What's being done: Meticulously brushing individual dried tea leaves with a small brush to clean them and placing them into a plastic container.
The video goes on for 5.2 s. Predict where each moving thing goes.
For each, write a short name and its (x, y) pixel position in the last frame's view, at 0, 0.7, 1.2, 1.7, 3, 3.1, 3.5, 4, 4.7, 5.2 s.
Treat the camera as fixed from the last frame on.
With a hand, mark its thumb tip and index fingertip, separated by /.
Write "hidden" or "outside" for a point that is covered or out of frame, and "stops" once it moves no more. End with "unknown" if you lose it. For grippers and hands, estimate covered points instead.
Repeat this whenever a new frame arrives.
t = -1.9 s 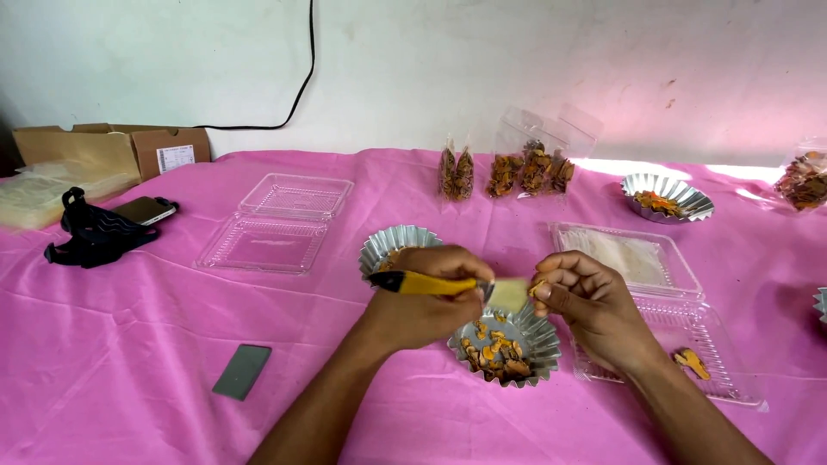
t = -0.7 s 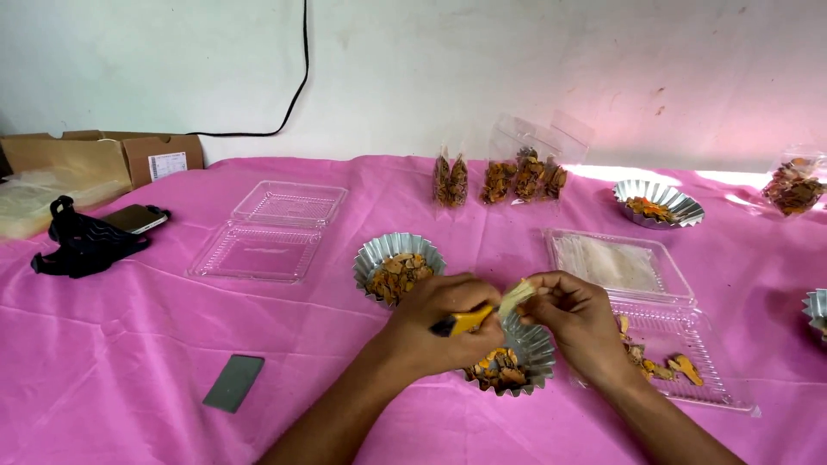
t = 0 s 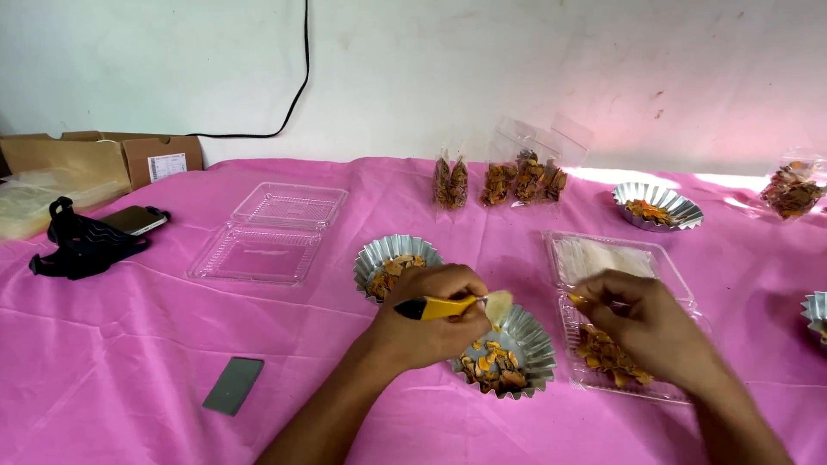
yellow-handled brush: (455, 307) (459, 308) (466, 320) (478, 318) (438, 290) (440, 291) (446, 298) (451, 300) (464, 313) (461, 313)
dried orange leaf piece: hidden hidden (532, 298) (536, 280) hidden hidden hidden hidden hidden hidden
left hand: (476, 308)/(476, 307) (483, 290)/(484, 279) (497, 311)/(503, 298) (496, 320)/(502, 309) (461, 290)/(467, 292) (463, 288)/(462, 294) (464, 294)/(460, 294) (470, 295)/(471, 285) (490, 301)/(504, 289) (482, 307)/(477, 305)
right hand: (579, 302)/(569, 310) (515, 386)/(542, 378) (530, 313)/(520, 305) (540, 288)/(536, 284) (616, 330)/(617, 345) (585, 313)/(626, 335) (511, 362)/(492, 365) (516, 382)/(521, 375) (522, 299)/(510, 298) (522, 294)/(516, 288)

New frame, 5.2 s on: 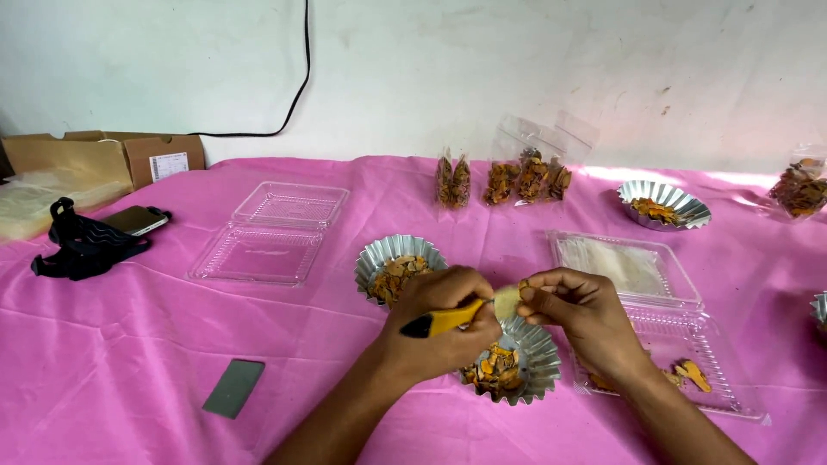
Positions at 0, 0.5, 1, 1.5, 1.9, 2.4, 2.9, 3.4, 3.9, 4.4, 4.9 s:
yellow-handled brush: (463, 315) (481, 316) (477, 319) (476, 315) (451, 299) (457, 306) (453, 320) (486, 323) (468, 314) (451, 307) (453, 317)
dried orange leaf piece: (522, 285) (531, 280) (533, 274) (540, 281) (545, 296) hidden hidden hidden hidden hidden hidden
dried orange leaf piece: hidden hidden hidden hidden hidden hidden (520, 326) (530, 279) (532, 286) (542, 284) (543, 287)
left hand: (485, 310)/(480, 307) (498, 308)/(503, 297) (491, 312)/(494, 312) (495, 308)/(502, 305) (475, 285)/(479, 275) (482, 287)/(483, 270) (477, 312)/(480, 315) (504, 321)/(502, 324) (496, 296)/(502, 294) (489, 292)/(492, 281) (485, 308)/(491, 307)
right hand: (526, 296)/(519, 289) (539, 285)/(529, 280) (538, 272)/(523, 276) (544, 278)/(536, 291) (540, 300)/(582, 325) (517, 374)/(533, 374) (532, 333)/(527, 342) (531, 295)/(524, 297) (533, 294)/(527, 300) (541, 297)/(528, 295) (543, 298)/(538, 301)

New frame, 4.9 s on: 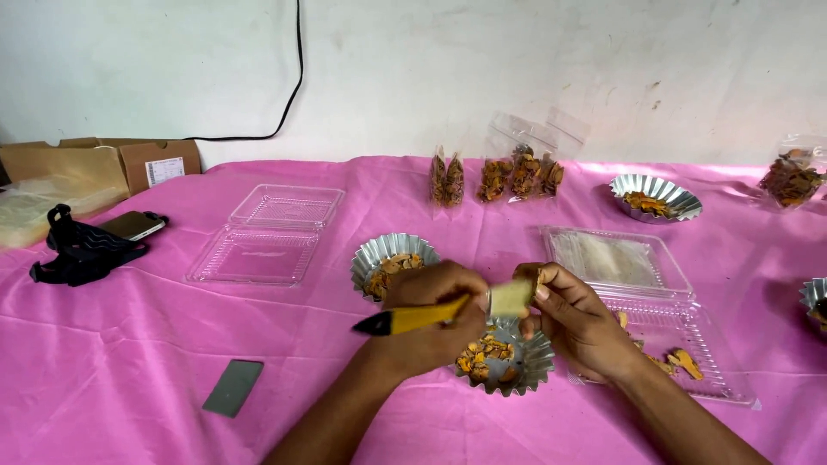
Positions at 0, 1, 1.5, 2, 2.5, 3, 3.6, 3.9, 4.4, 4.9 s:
yellow-handled brush: (446, 313) (450, 301) (454, 302) (453, 302) (464, 320) (453, 305) (454, 303) (449, 298) (442, 296) (451, 307)
dried orange leaf piece: hidden hidden hidden (510, 335) (525, 294) (517, 299) (516, 297) (516, 297) (534, 299) (526, 306)
left hand: (477, 304)/(483, 302) (466, 285)/(475, 261) (464, 285)/(479, 262) (473, 295)/(486, 276) (475, 316)/(482, 317) (469, 299)/(484, 291) (470, 296)/(485, 286) (470, 291)/(482, 286) (465, 292)/(475, 284) (472, 307)/(482, 308)
right hand: (536, 292)/(530, 295) (484, 373)/(471, 363) (494, 372)/(503, 367) (512, 344)/(509, 348) (524, 300)/(522, 295) (518, 299)/(515, 286) (515, 306)/(509, 285) (528, 303)/(522, 289) (540, 303)/(538, 292) (533, 309)/(532, 295)

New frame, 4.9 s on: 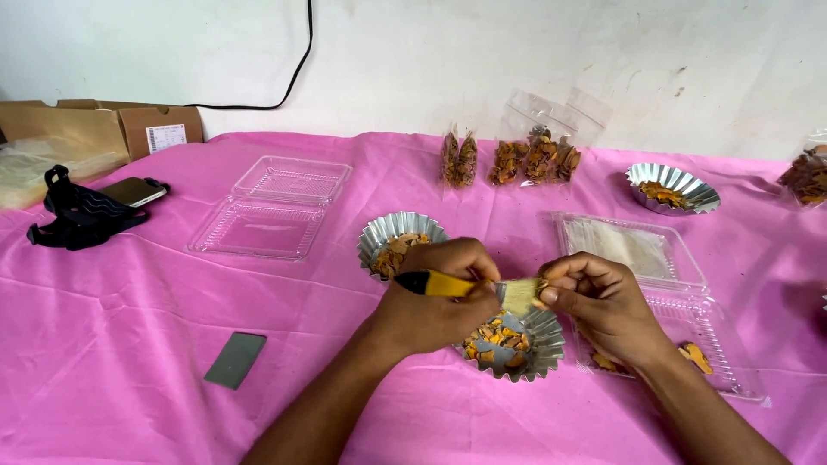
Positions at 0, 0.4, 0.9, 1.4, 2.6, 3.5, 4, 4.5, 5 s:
yellow-handled brush: (468, 288) (467, 278) (465, 281) (484, 297) (446, 272) (465, 278) (461, 288) (471, 283) (452, 272)
dried orange leaf piece: (539, 292) (537, 286) (544, 277) (563, 270) hidden hidden hidden hidden hidden
left hand: (490, 290)/(501, 291) (487, 278)/(499, 272) (490, 285)/(502, 278) (499, 296)/(503, 294) (469, 260)/(479, 254) (480, 269)/(488, 264) (480, 286)/(480, 288) (489, 281)/(494, 282) (481, 273)/(486, 271)
right hand: (546, 295)/(546, 281) (541, 294)/(543, 272) (547, 285)/(552, 264) (569, 283)/(571, 267) unknown

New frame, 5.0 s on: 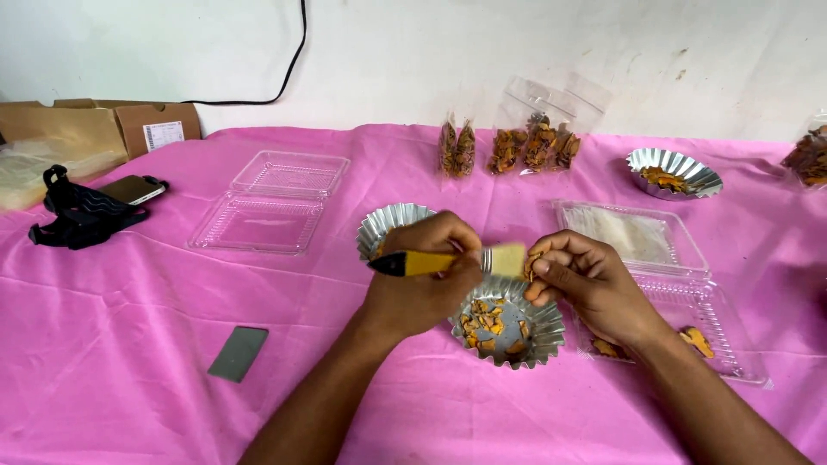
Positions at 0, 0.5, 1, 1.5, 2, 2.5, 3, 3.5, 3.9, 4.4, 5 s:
yellow-handled brush: (448, 262) (449, 268) (457, 275) (455, 268) (450, 265) (467, 274) (456, 265) (448, 262) (448, 267) (451, 272) (475, 291)
dried orange leaf piece: hidden hidden hidden hidden hidden hidden hidden hidden hidden (497, 306) (526, 273)
left hand: (478, 263)/(482, 260) (476, 269)/(477, 269) (484, 275)/(485, 271) (476, 269)/(484, 265) (477, 264)/(484, 260) (487, 274)/(488, 276) (482, 270)/(481, 273) (464, 260)/(463, 265) (465, 256)/(471, 251) (470, 263)/(471, 268) (488, 282)/(489, 283)
right hand: (539, 265)/(529, 257) (532, 283)/(527, 273) (527, 295)/(527, 283) (528, 289)/(526, 277) (529, 276)/(524, 270) (527, 273)/(519, 268) (532, 272)/(523, 265) (641, 294)/(631, 264) (507, 326)/(503, 324) (503, 309)/(499, 318) (532, 274)/(520, 282)

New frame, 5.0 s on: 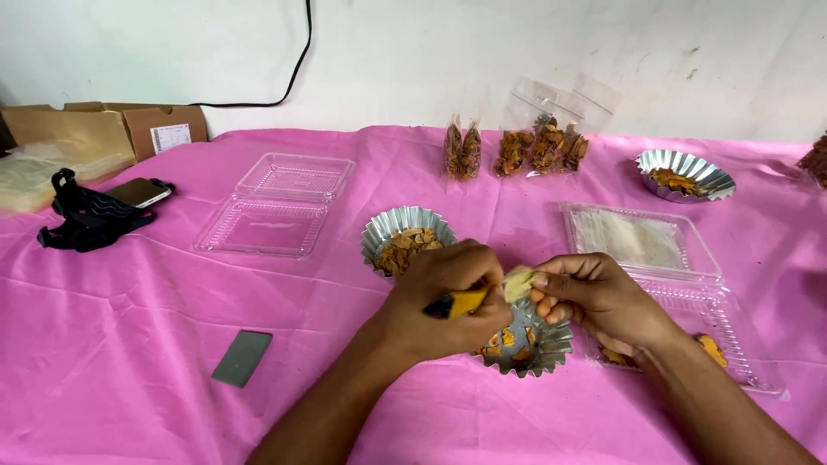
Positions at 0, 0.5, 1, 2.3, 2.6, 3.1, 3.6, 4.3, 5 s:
yellow-handled brush: (481, 298) (454, 268) (448, 263) (445, 265) (447, 266) (449, 270) (450, 271) (452, 271) (473, 300)
dried orange leaf piece: (532, 278) (520, 273) (515, 281) hidden hidden hidden hidden hidden hidden
pile of dried orange leaf pieces: (656, 332) (656, 332) (656, 332) (646, 335) (657, 334) (688, 331) stops
left hand: (493, 289)/(495, 290) (479, 266)/(482, 265) (475, 267)/(476, 267) (470, 258)/(469, 264) (472, 259)/(473, 262) (475, 262)/(480, 258) (475, 263)/(480, 261) (474, 267)/(477, 262) (494, 300)/(494, 303)
right hand: (539, 279)/(527, 287) (534, 286)/(523, 282) (530, 294)/(525, 301) (662, 327)/(643, 315) (598, 312)/(576, 306) (504, 344)/(490, 337) (510, 332)/(510, 334) (529, 340)/(527, 340) (536, 320)/(523, 317)

